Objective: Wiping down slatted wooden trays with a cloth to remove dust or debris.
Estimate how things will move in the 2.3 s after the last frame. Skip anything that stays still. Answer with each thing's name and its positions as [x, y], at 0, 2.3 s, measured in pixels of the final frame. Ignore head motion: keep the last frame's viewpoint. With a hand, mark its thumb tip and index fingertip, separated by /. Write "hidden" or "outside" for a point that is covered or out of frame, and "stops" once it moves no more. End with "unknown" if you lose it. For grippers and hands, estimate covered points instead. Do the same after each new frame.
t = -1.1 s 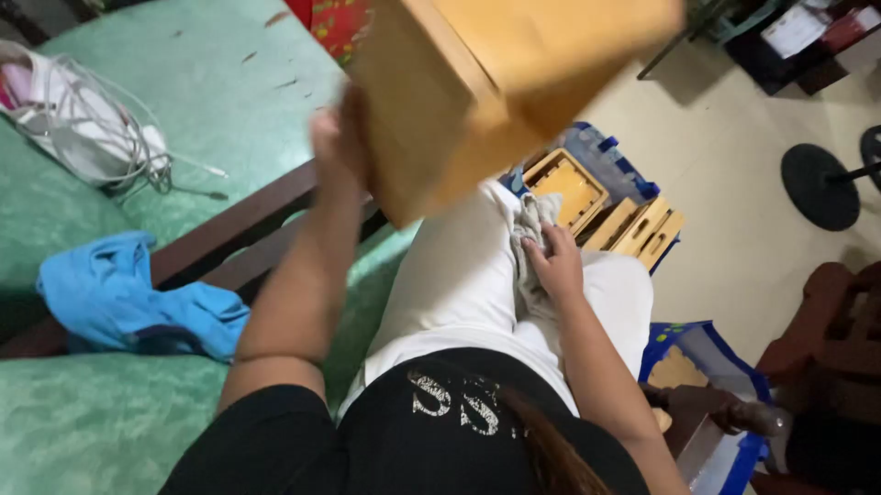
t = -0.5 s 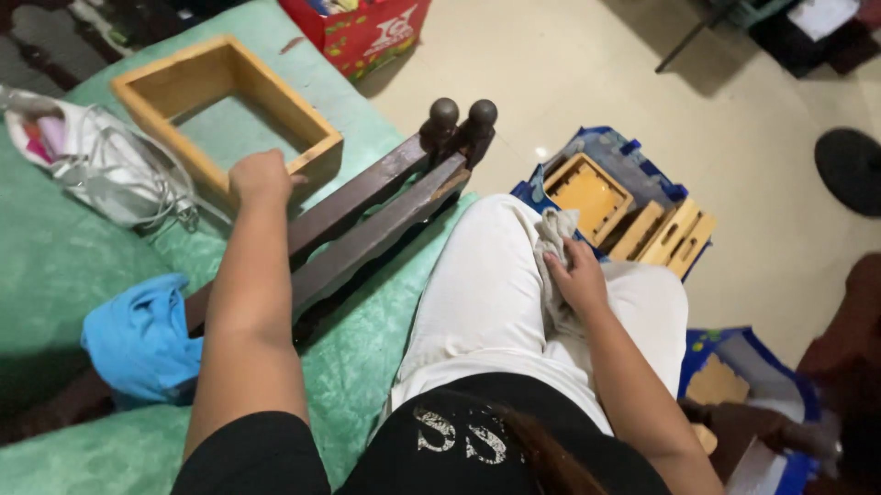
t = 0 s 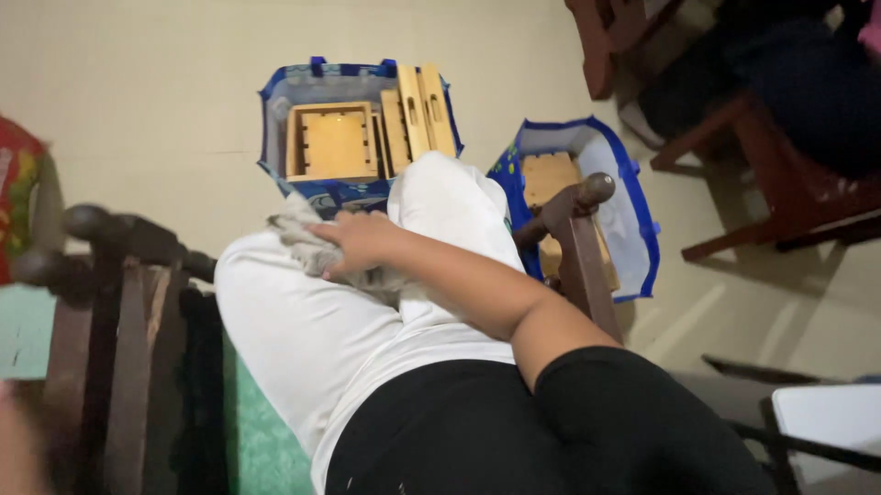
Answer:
grey cleaning cloth: [324, 247] [330, 310]
right hand: [323, 274]/[302, 222] outside

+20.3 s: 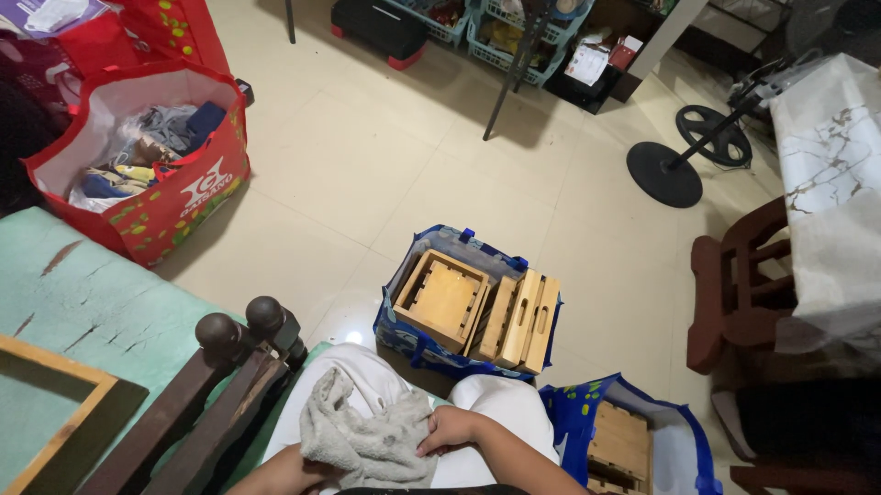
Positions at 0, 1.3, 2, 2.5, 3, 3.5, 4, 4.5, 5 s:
left hand: [342, 470]/[347, 454] [341, 466]/[339, 474] [342, 463]/[340, 470] [342, 464]/[340, 471] [343, 463]/[344, 467] [344, 458]/[338, 473] stops

